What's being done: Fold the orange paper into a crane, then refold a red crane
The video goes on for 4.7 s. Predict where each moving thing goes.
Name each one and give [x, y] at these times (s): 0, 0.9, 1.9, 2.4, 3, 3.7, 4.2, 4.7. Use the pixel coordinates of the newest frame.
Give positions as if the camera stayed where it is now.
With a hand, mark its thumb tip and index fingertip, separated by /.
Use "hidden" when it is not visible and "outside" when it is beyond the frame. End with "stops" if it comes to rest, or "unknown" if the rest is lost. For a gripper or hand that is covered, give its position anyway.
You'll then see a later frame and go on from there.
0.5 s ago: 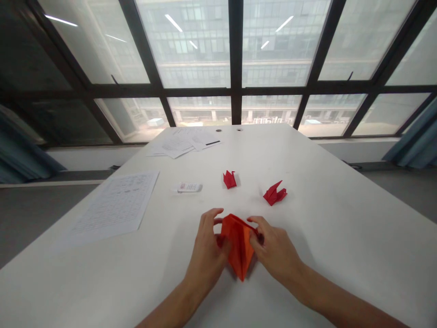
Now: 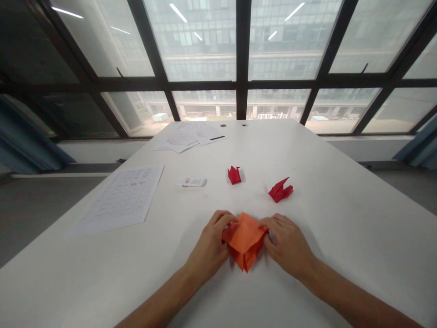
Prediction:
orange origami paper: [244, 241] [249, 248] [248, 247] stops
left hand: [228, 236]/[241, 224] [240, 250]/[248, 223] [242, 250]/[249, 227] [230, 238]/[233, 205] [237, 248]/[247, 229] [239, 262]/[248, 230] [238, 266]/[247, 230] [240, 263]/[247, 229]
right hand: [268, 232]/[258, 230] [254, 259]/[244, 232] [259, 244]/[253, 228] [259, 245]/[253, 230] [259, 245]/[253, 229] [278, 237]/[258, 233] [271, 246]/[258, 234] [267, 236]/[260, 238]

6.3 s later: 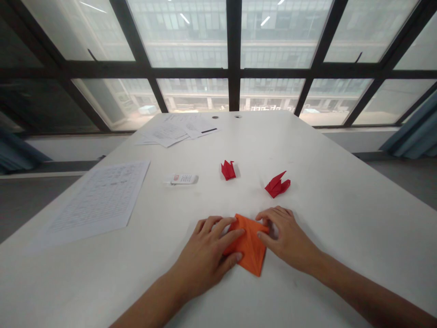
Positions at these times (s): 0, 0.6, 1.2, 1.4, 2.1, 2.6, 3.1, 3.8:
orange origami paper: [248, 243] [246, 243] [248, 253] [247, 253] [244, 251] [243, 249] [243, 248] [242, 245]
left hand: [240, 254]/[246, 232] [232, 254]/[249, 236] [231, 257]/[250, 235] [235, 257]/[249, 236] [244, 263]/[247, 235] [226, 241]/[227, 226] [217, 242]/[235, 240] [231, 245]/[238, 245]
right hand: [262, 232]/[257, 224] [265, 236]/[247, 229] [256, 234]/[246, 238] [257, 237]/[250, 240] [258, 240]/[255, 238] [254, 244]/[245, 243] [250, 262]/[242, 242] [255, 254]/[240, 239]

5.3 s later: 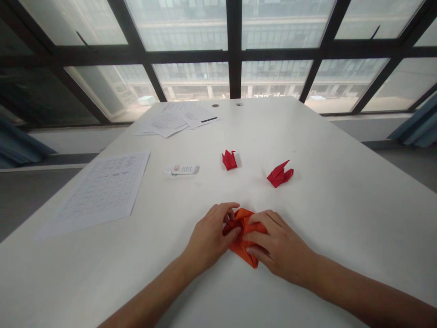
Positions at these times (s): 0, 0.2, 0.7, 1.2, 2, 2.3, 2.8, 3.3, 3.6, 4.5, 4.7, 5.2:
orange origami paper: [245, 236] [247, 237] [246, 235] [247, 238] [244, 245] [243, 248] [243, 247] [242, 250] [241, 248] stops
left hand: [233, 229]/[239, 209] [233, 227]/[239, 211] [232, 228]/[238, 207] [234, 228]/[240, 210] [241, 232]/[232, 233] [239, 236]/[238, 231] [235, 229]/[237, 228] [239, 251]/[238, 244] [239, 248]/[241, 235] [246, 270]/[245, 236] [249, 272]/[245, 234] [234, 266]/[241, 235]
right hand: [249, 246]/[245, 242] [252, 246]/[246, 222] [252, 247]/[246, 213] [251, 248]/[248, 226] [251, 248]/[244, 232] [253, 251]/[249, 247] [250, 247]/[247, 238] [248, 251]/[245, 240] [249, 255]/[244, 248] [249, 258]/[239, 237] [248, 262]/[239, 234] [246, 264]/[240, 235]

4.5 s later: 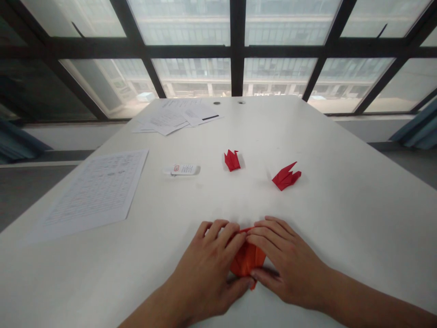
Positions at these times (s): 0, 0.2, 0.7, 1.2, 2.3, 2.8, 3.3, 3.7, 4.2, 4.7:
orange origami paper: [248, 256] [248, 256] [245, 256] [245, 255] [243, 247] [246, 243] [252, 241] [253, 241] [255, 243] [247, 239]
left hand: [252, 282]/[250, 244] [255, 284]/[250, 241] [239, 277]/[246, 243] [232, 280]/[238, 244] [231, 231]/[243, 215] [226, 237]/[243, 231] [245, 263]/[238, 255] [248, 263]/[238, 250] [252, 255]/[243, 248] [229, 232]/[230, 228]
right hand: [255, 268]/[244, 244] [254, 272]/[245, 242] [252, 275]/[245, 243] [252, 275]/[245, 243] [265, 257]/[246, 241] [271, 241]/[256, 230] [268, 234]/[251, 222] [263, 229]/[253, 223] [267, 220]/[261, 223] [260, 230]/[258, 212]

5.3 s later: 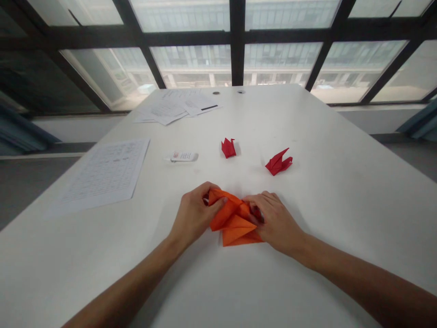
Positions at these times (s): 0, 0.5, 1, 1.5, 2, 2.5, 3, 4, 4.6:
orange origami paper: [235, 220] [232, 219] [231, 217] [231, 210] [232, 210] [235, 212] [235, 211] [236, 212] [239, 220]
left hand: [225, 199]/[221, 197] [223, 191]/[220, 191] [219, 191]/[219, 182] [210, 188]/[212, 181] [219, 200]/[220, 188] [228, 214]/[233, 207] [227, 214]/[228, 186] [229, 216]/[230, 193] [229, 217]/[231, 186]
right hand: [251, 213]/[242, 205] [248, 220]/[236, 210] [245, 218]/[233, 213] [245, 220]/[238, 205] [247, 216]/[237, 206] [247, 218]/[237, 206] [248, 218]/[239, 204] [250, 218]/[244, 196] [249, 215]/[246, 195]

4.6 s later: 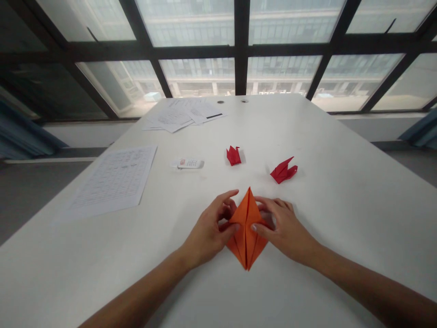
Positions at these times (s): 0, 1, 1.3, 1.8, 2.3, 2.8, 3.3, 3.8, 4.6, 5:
orange origami paper: [247, 229] [240, 213] [243, 220] [246, 223] [247, 220] [247, 222] [243, 224] [244, 223] [240, 223] [239, 222]
left hand: [237, 225]/[239, 194] [239, 214]/[238, 197] [239, 218]/[234, 193] [249, 259]/[250, 215] [240, 235]/[244, 223] [240, 249]/[248, 229] [240, 254]/[242, 227] [239, 247]/[241, 234] [230, 248]/[247, 225] [209, 238]/[240, 217]
right hand: [256, 223]/[253, 203] [254, 240]/[250, 211] [262, 216]/[259, 196] [263, 214]/[258, 207] [267, 208]/[257, 203] [274, 225]/[255, 213] [264, 222]/[254, 219] [261, 221]/[256, 213] [253, 236]/[245, 227] [249, 241]/[246, 226]

